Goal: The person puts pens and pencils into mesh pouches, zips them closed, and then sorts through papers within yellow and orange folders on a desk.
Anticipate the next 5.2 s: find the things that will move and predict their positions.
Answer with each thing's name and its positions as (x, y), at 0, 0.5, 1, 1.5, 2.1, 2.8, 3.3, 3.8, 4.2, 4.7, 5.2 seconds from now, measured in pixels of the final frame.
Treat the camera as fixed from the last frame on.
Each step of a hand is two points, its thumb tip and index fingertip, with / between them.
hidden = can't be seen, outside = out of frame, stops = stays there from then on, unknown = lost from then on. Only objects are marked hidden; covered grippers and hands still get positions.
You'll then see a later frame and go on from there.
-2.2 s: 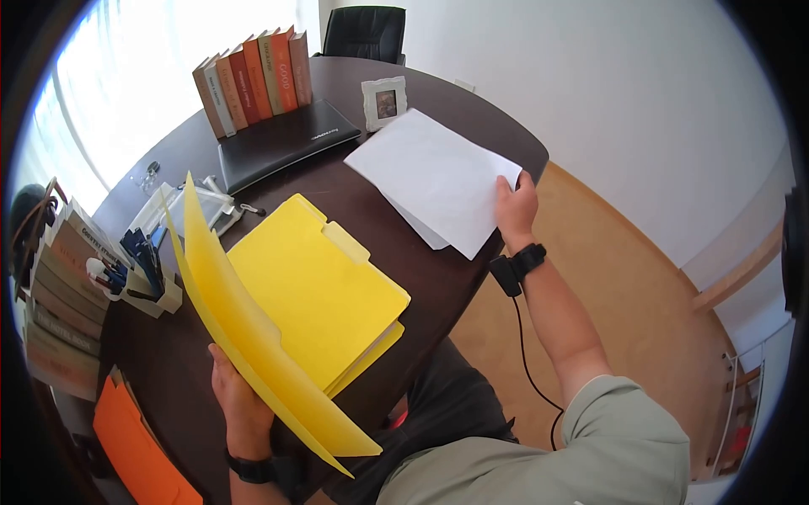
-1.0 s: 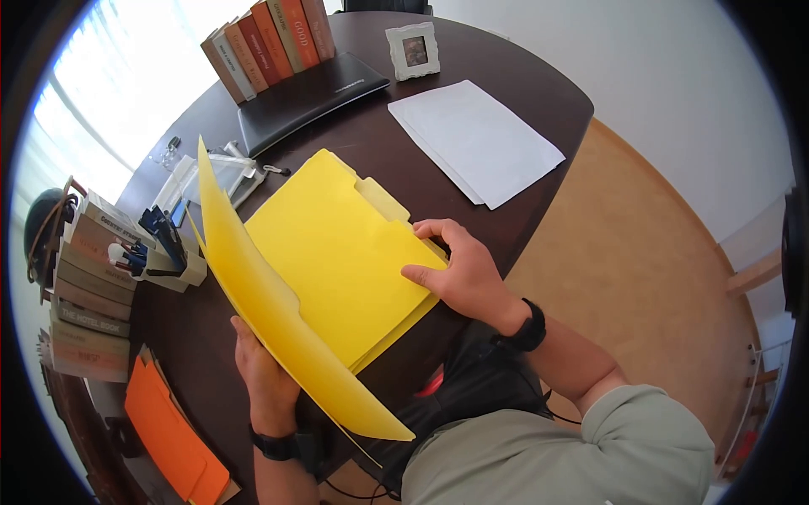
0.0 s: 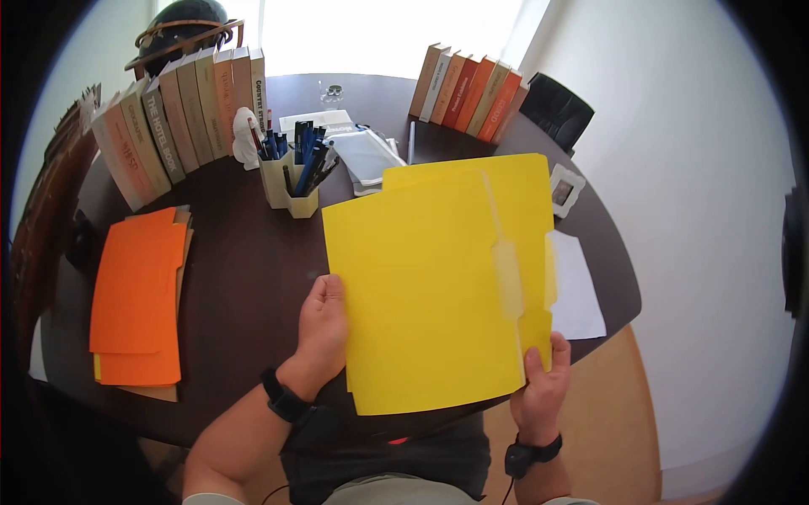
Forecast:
yellow folders with center tabs: (430, 293) (429, 288) (424, 283) (421, 294) (408, 299) (167, 280) (161, 288) stops
yellow folder with end tab: hidden hidden hidden hidden hidden (431, 307) (431, 307) (431, 307) (431, 307) (431, 307) (450, 295)
left hand: (335, 276)/(355, 288) (334, 275)/(358, 283) (333, 272)/(361, 273) (334, 272)/(359, 274) (332, 272)/(354, 275) (318, 279)/(348, 283) (342, 280)/(362, 279) (346, 276)/(359, 273) (343, 275)/(361, 276) (357, 282)/(375, 281) (356, 286)/(370, 278)
right hand: (533, 350)/(542, 334) (529, 353)/(535, 336) (523, 364)/(526, 351) (528, 358)/(528, 338) (498, 360)/(491, 341) (207, 305)/(204, 288) (236, 280)/(241, 248) (282, 222)/(289, 203) (428, 223)/(433, 205) (494, 339)/(517, 312) (516, 337)/(525, 309)

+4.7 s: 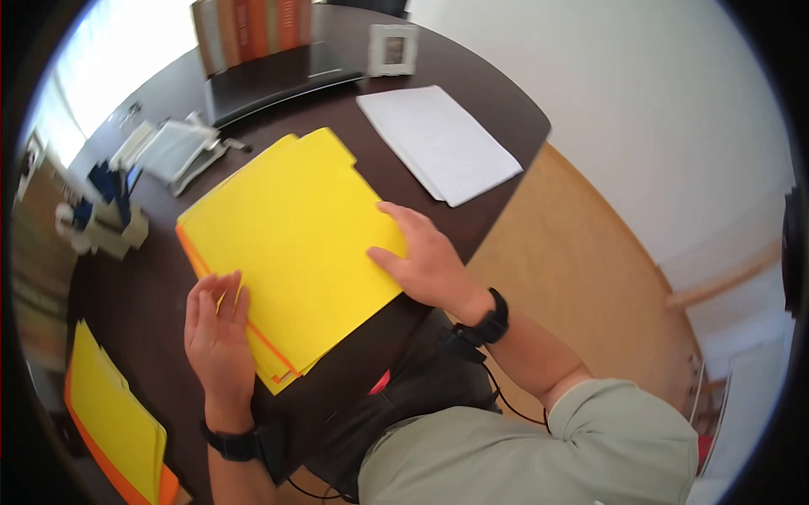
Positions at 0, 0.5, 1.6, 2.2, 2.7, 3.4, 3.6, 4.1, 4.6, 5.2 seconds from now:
yellow folder with end tab: (297, 246) (301, 232) (148, 311) (252, 241) (249, 233) (244, 244) (243, 248) (231, 257) (215, 265) (205, 251)
wrinkled white paper sheet: hidden hidden (267, 240) (317, 371) (323, 192) (428, 145) (429, 144) (440, 141) stops
left hand: (196, 294)/(213, 277) (199, 298)/(208, 278) (186, 291)/(219, 260) (180, 297)/(211, 263) stops
right hand: (376, 251)/(387, 204) (390, 239)/(385, 200) (273, 471)/(202, 417) (321, 298)/(309, 245) (399, 211)/(405, 169) (491, 146)/(495, 136) (495, 145)/(503, 134) (437, 187)/(440, 169) (371, 250)/(376, 206) (395, 241)/(387, 218)

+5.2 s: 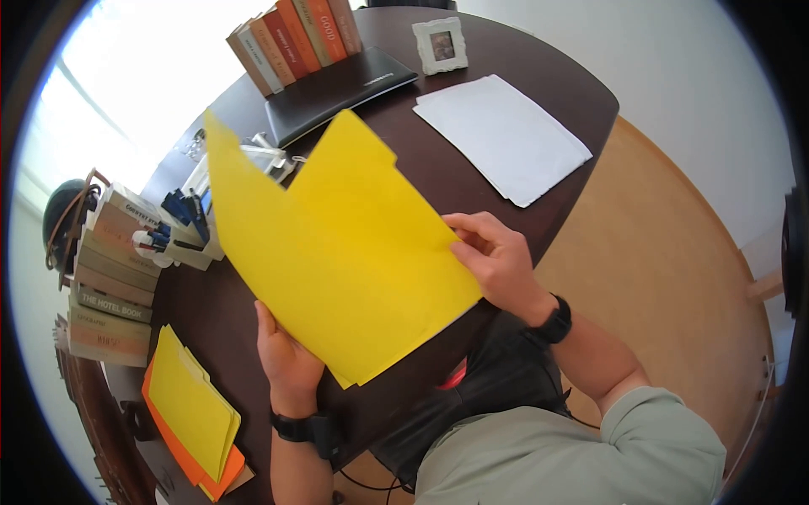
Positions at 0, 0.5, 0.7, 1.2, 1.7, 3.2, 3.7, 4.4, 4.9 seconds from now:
yellow folder with end tab: (284, 259) (345, 250) (346, 253) (352, 258) (211, 338) (330, 253) (336, 251) (344, 248) (344, 246)
yellow folder with end tab: (377, 240) (361, 272) (353, 255) (290, 301) (271, 310) (390, 262) (393, 259) (398, 254) (400, 254)
paper sheet with architectural drawings: hidden hidden hidden hidden (345, 240) hidden (427, 203) (501, 121) (491, 125)
right hand: (456, 245)/(447, 222) (472, 219)/(464, 202) (467, 210)/(457, 196) (443, 213)/(433, 183) (316, 426)/(257, 383) (393, 272)/(396, 266) (439, 234)/(445, 234) (552, 123)/(561, 109) (535, 143)/(548, 118)

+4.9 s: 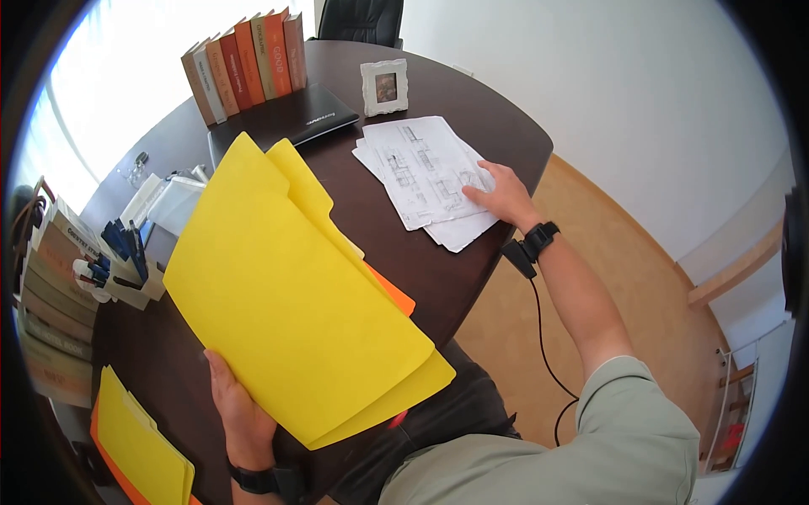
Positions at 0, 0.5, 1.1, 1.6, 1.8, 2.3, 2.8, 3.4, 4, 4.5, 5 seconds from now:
yellow folder with end tab: (284, 293) (288, 291) (292, 290) (294, 284) (299, 283) (308, 281) (311, 283) (306, 299) (282, 297) (83, 327) (138, 437)
yellow folder with end tab: (341, 303) (338, 300) (334, 297) (317, 296) (318, 295) (316, 293) (320, 297) (290, 325) (261, 339) (86, 433) (147, 469)
paper sheet with architectural drawings: (427, 170) (439, 166) (435, 166) (448, 135) (438, 166) (425, 189) (430, 179) (435, 184) stops
right hand: (469, 188)/(484, 163) (485, 189)/(488, 164) (503, 186)/(496, 170) (514, 166)/(510, 146) (508, 183)/(498, 167) (442, 245)/(447, 209) (427, 222)/(435, 183) (370, 302)/(357, 267) (358, 310)/(342, 279) (99, 351)/(84, 304) (152, 386)/(139, 352)

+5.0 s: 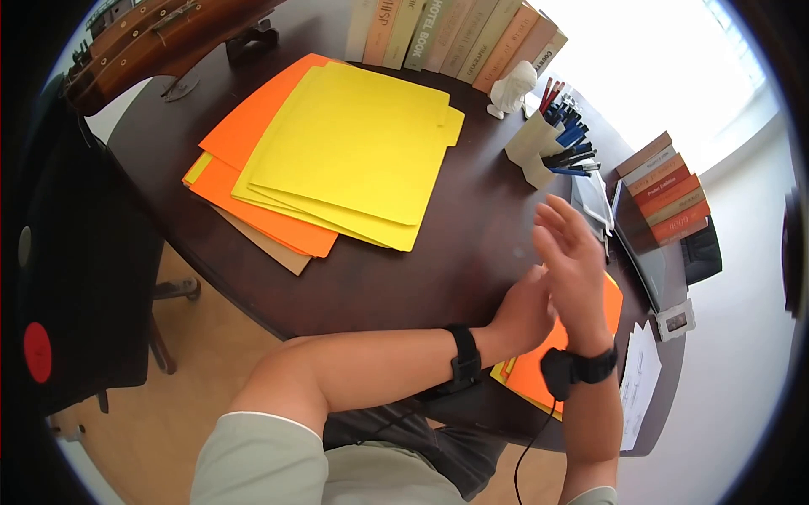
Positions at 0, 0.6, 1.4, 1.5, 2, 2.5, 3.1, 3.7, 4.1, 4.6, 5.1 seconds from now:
orange folder: (550, 353) (550, 353) (595, 343) (590, 344) (585, 339) (587, 334) (572, 311) (553, 280) (563, 260) (566, 249) (579, 270)
blank white paper sheet: hidden hidden hidden hidden hidden hidden hidden (581, 354) (590, 348) (593, 344) (605, 355)
yellow folder with pale center tab: hidden (573, 409) (573, 409) (573, 409) (609, 367) (613, 335) (607, 332) (599, 330) (615, 347) stops
left hand: (558, 296)/(562, 282) (553, 294)/(556, 288) (556, 295)/(557, 287) (555, 294)/(556, 285) (555, 290)/(556, 281) (561, 350)/(574, 304) (540, 383)/(580, 341) (560, 349)/(570, 335) (559, 346)/(567, 334) (569, 351)/(573, 341) (568, 350)/(571, 342)
right hand: (542, 229)/(552, 202) (615, 327)/(627, 318) (632, 337)/(631, 325) (633, 335)/(629, 323) (630, 330)/(622, 317) (625, 325)/(618, 312) (621, 329)/(618, 313) (613, 331)/(620, 319) (601, 335)/(615, 319) (597, 337)/(618, 317) (611, 346)/(630, 317)

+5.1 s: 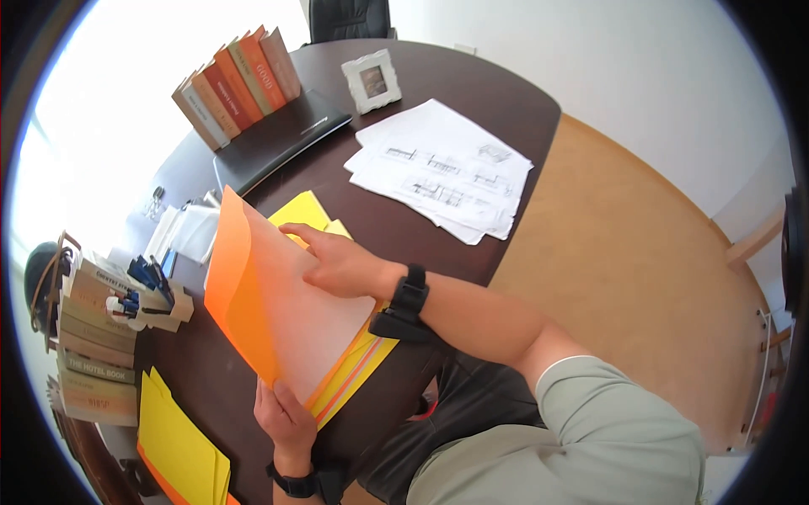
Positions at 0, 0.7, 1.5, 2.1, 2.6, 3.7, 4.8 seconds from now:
orange folder: (247, 290) (281, 304) (275, 301) (269, 306) (271, 312) (259, 344) (169, 448)
blank white paper sheet: (303, 309) (439, 168) (438, 164) (439, 152) (398, 173) stops
left hand: (277, 382)/(278, 363) (277, 379)/(273, 355) (277, 379)/(273, 354) (276, 379)/(273, 354) (277, 379)/(272, 353) (335, 387)/(316, 357) (334, 392)/(330, 376)
right hand: (311, 275)/(286, 236) (477, 146)/(463, 126) (395, 199)/(385, 159) (391, 171)/(379, 136) (346, 221)/(337, 198) (312, 273)/(301, 283) (168, 422)/(166, 397)

